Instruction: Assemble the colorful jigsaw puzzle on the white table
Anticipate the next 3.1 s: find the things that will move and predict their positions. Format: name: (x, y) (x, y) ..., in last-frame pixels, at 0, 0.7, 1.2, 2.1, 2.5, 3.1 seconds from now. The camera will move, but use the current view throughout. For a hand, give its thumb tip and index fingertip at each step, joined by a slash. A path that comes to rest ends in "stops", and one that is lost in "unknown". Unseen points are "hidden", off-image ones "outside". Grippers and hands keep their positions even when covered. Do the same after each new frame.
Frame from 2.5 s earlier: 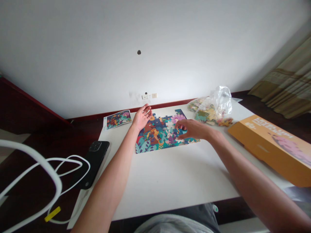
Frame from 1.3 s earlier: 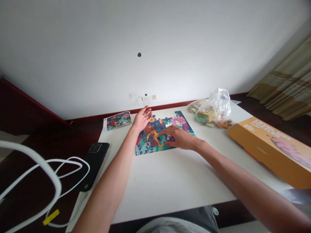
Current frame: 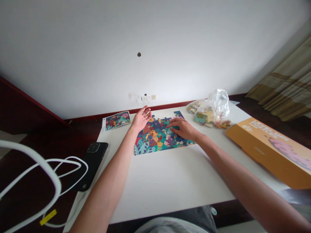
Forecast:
left hand: (145, 109)/(147, 107) (145, 109)/(147, 107) (147, 109)/(148, 107) (140, 112)/(140, 110) (143, 119)/(144, 116) (143, 120)/(145, 118)
right hand: (172, 129)/(167, 128) (174, 124)/(169, 124) (173, 125)/(169, 122) (184, 120)/(181, 120) (186, 121)/(184, 121) (176, 148)/(171, 137)

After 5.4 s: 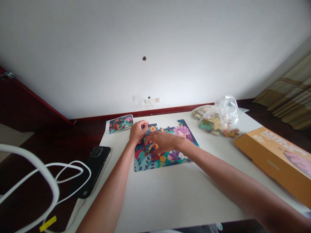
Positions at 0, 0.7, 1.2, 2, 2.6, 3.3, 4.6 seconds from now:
dark blue patterned jigsaw piece: (149, 144) (160, 126) (158, 126) (162, 131) hidden hidden hidden
dark blue jigsaw piece: hidden hidden hidden hidden (191, 155) (162, 122) (159, 126)
left hand: (146, 125)/(149, 124) (147, 125)/(150, 125) (152, 128)/(153, 125) (150, 127)/(152, 125) (147, 127)/(150, 123) (147, 126)/(150, 124) (151, 127)/(153, 126)
right hand: (155, 151)/(146, 146) (163, 127)/(159, 127) (163, 127)/(158, 128) (169, 131)/(168, 130) (191, 160)/(187, 150) (164, 126)/(160, 121) (164, 127)/(158, 127)

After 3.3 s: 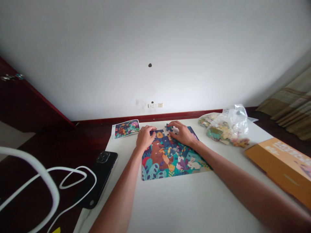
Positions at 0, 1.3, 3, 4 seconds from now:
right hand: (171, 133)/(168, 127) (172, 133)/(165, 134) (187, 152)/(177, 142) (173, 143)/(169, 138)

